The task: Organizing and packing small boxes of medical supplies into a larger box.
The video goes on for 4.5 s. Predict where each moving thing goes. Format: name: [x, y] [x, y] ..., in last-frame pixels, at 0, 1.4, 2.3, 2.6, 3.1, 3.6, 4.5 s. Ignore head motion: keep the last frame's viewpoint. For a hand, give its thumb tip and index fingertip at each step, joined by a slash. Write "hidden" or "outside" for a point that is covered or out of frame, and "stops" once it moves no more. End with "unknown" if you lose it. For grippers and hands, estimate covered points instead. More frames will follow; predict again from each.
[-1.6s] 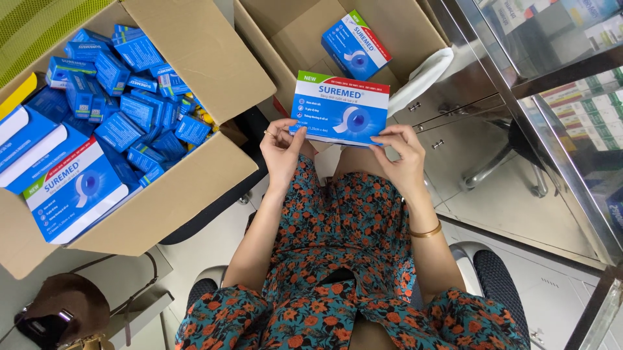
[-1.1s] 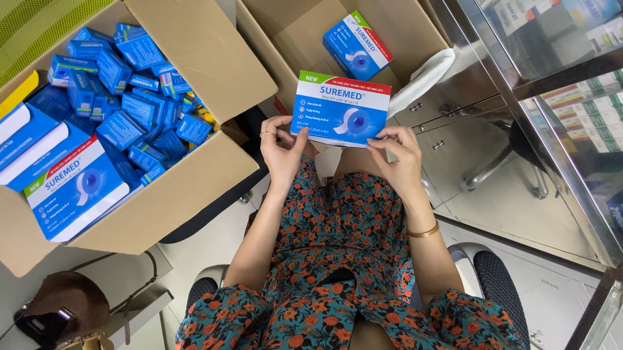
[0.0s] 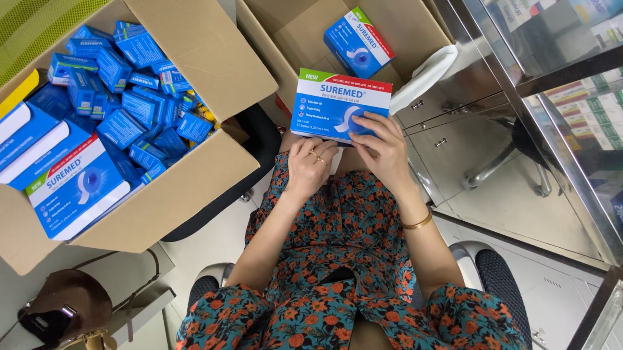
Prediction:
large blue Suremed box: [342, 107] [342, 105] [343, 105] [344, 105] [345, 107] [346, 105] [356, 15]
left hand: [330, 152]/[335, 148] [331, 146]/[331, 136] [334, 141]/[325, 145] [333, 140]/[323, 147] [336, 142]/[325, 144] [335, 138]/[314, 124] [356, 142]/[350, 121]
right hand: [353, 143]/[351, 135] [354, 148]/[349, 140] [335, 152]/[337, 90] [335, 151]/[337, 88] [338, 155]/[338, 85] [337, 151]/[340, 86] [340, 50]/outside

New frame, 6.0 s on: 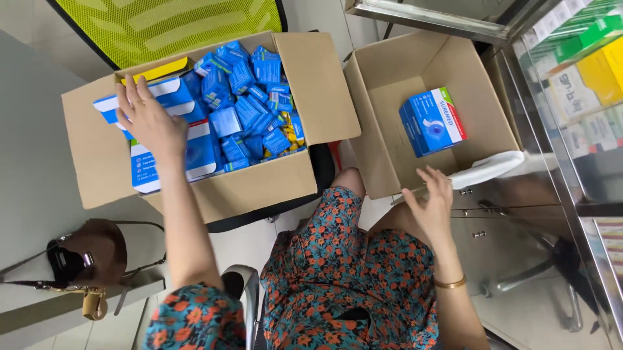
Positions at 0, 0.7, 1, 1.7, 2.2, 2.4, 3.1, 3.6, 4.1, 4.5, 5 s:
large blue Suremed box: [156, 105] [193, 101] [321, 145] [368, 166] [386, 168] [392, 176] [436, 193] [428, 183] [432, 179] [422, 179] [421, 178]
left hand: [170, 117]/[139, 82] [204, 144]/[191, 119] [315, 176]/[304, 157] [351, 192]/[350, 174] [370, 192]/[375, 176] [381, 199]/[389, 190] [400, 209]/[403, 187] [421, 162]/[404, 119] [392, 169]/[397, 142] [360, 160]/[356, 149] [280, 122]/[261, 111]
right hand: [403, 192]/[419, 170] [413, 199]/[427, 180] [397, 195]/[411, 179] [403, 192]/[407, 189] [402, 196]/[408, 190] [433, 197]/[442, 179] [471, 207]/[464, 192] [443, 210]/[459, 191] [434, 203]/[466, 187] [479, 214]/[466, 214] [476, 213]/[474, 211]

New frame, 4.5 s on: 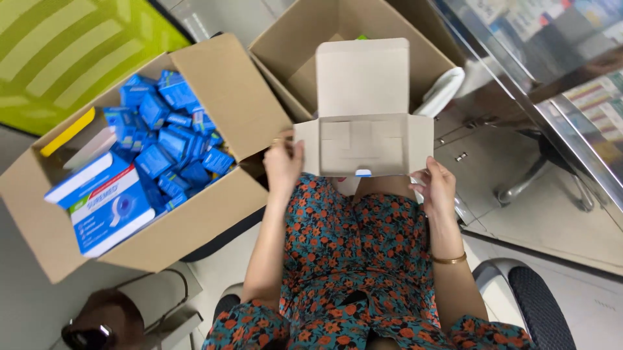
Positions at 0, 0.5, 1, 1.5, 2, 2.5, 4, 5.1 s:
small blue tape box: hidden hidden [148, 144] [341, 171] [389, 135] stops
small blue tape box: hidden hidden hidden hidden hidden hidden [323, 164] [349, 141]
left hand: [300, 142]/[292, 132] [198, 133]/[174, 129] [155, 156]/[141, 149] [331, 167]/[329, 154] [377, 140]/[371, 139] [260, 119]/[249, 105] [340, 183]/[324, 140] [351, 148]/[337, 140]
right hand: [432, 158]/[421, 161] [428, 158]/[426, 157] [443, 160]/[444, 155] [424, 162]/[423, 158] [416, 165]/[412, 161] [419, 161]/[416, 154] [368, 181]/[365, 133] [364, 188]/[360, 163]

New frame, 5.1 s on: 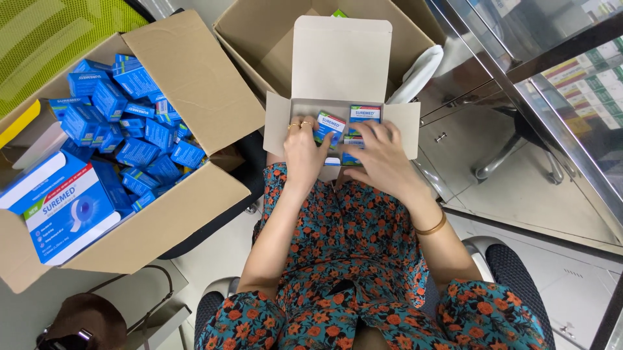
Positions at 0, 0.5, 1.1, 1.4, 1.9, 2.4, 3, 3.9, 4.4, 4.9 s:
small blue tape box: [329, 128] [334, 124] [338, 118] stops
small blue tape box: hidden hidden hidden hidden [134, 152] [207, 161] [311, 137] [338, 149] [333, 151] [333, 151]
left hand: [331, 135]/[316, 128] [330, 143]/[318, 120] [291, 126]/[275, 118] [140, 138]/[110, 137] [145, 176]/[124, 155] [219, 167]/[181, 139] [315, 136]/[303, 121] [328, 140]/[321, 118] [205, 119]/[186, 113] [122, 125]/[71, 117]
right hand: [347, 176]/[341, 151] [367, 175]/[365, 143] [363, 178]/[365, 164] [358, 179]/[360, 162] [359, 178]/[361, 160] [331, 181]/[330, 153] [332, 174]/[340, 154] [342, 170]/[344, 168] stops

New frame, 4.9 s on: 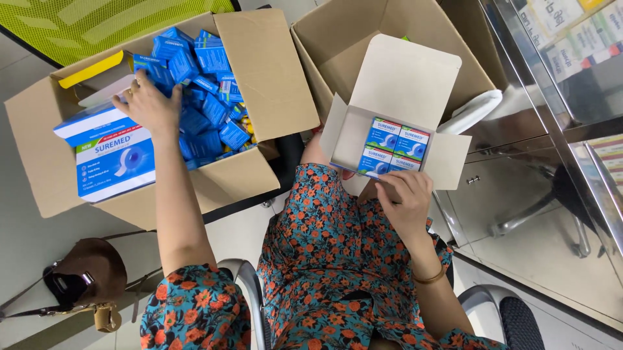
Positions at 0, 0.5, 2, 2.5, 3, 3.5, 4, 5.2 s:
small blue tape box: [161, 80] [191, 87] [379, 141] [357, 133] [360, 126] stops
small blue tape box: [144, 76] [147, 91] [308, 157] [301, 153] [302, 157] [340, 174] [355, 164] [345, 151]
left hand: [180, 90]/[140, 71] [172, 96]/[147, 83] [310, 153]/[305, 145] [301, 150]/[294, 144] [297, 152]/[294, 147] [332, 172]/[316, 165] [357, 181]/[342, 160] [341, 156]/[311, 138]
right hand: [378, 184]/[383, 177] [373, 181]/[380, 171] [367, 157]/[381, 120] [356, 153]/[356, 119] [356, 151]/[358, 144] [354, 171]/[347, 157] [383, 156]/[388, 135] [375, 178]/[378, 175]

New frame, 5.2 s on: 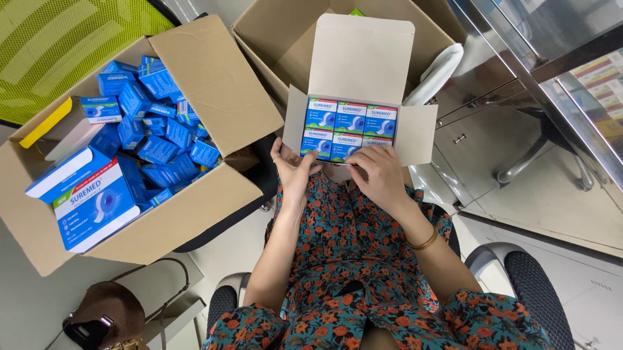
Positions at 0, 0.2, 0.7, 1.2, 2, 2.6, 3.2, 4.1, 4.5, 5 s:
pair of small blue tape boxes: hidden hidden hidden [126, 108] [380, 142] [381, 140] stops
bunch of small blue tape boxes: hidden hidden hidden hidden hidden hidden hidden [155, 75] [132, 79] [355, 174]
left hand: [312, 151]/[281, 139] [312, 152]/[288, 136] [199, 120]/[152, 104] [135, 106]/[122, 99] [356, 145]/[364, 123] [361, 149]/[368, 120] [352, 127]/[343, 101] [169, 94]/[167, 74] [147, 107]/[130, 77] [330, 184]/[351, 174]
right hand: [348, 167]/[350, 164] [348, 168]/[350, 165] [347, 168]/[350, 161] [355, 169]/[357, 162] [390, 162]/[392, 155] [406, 154]/[429, 130] [409, 152]/[431, 130] [413, 151]/[434, 130] [423, 150]/[446, 132] [354, 193]/[349, 144]

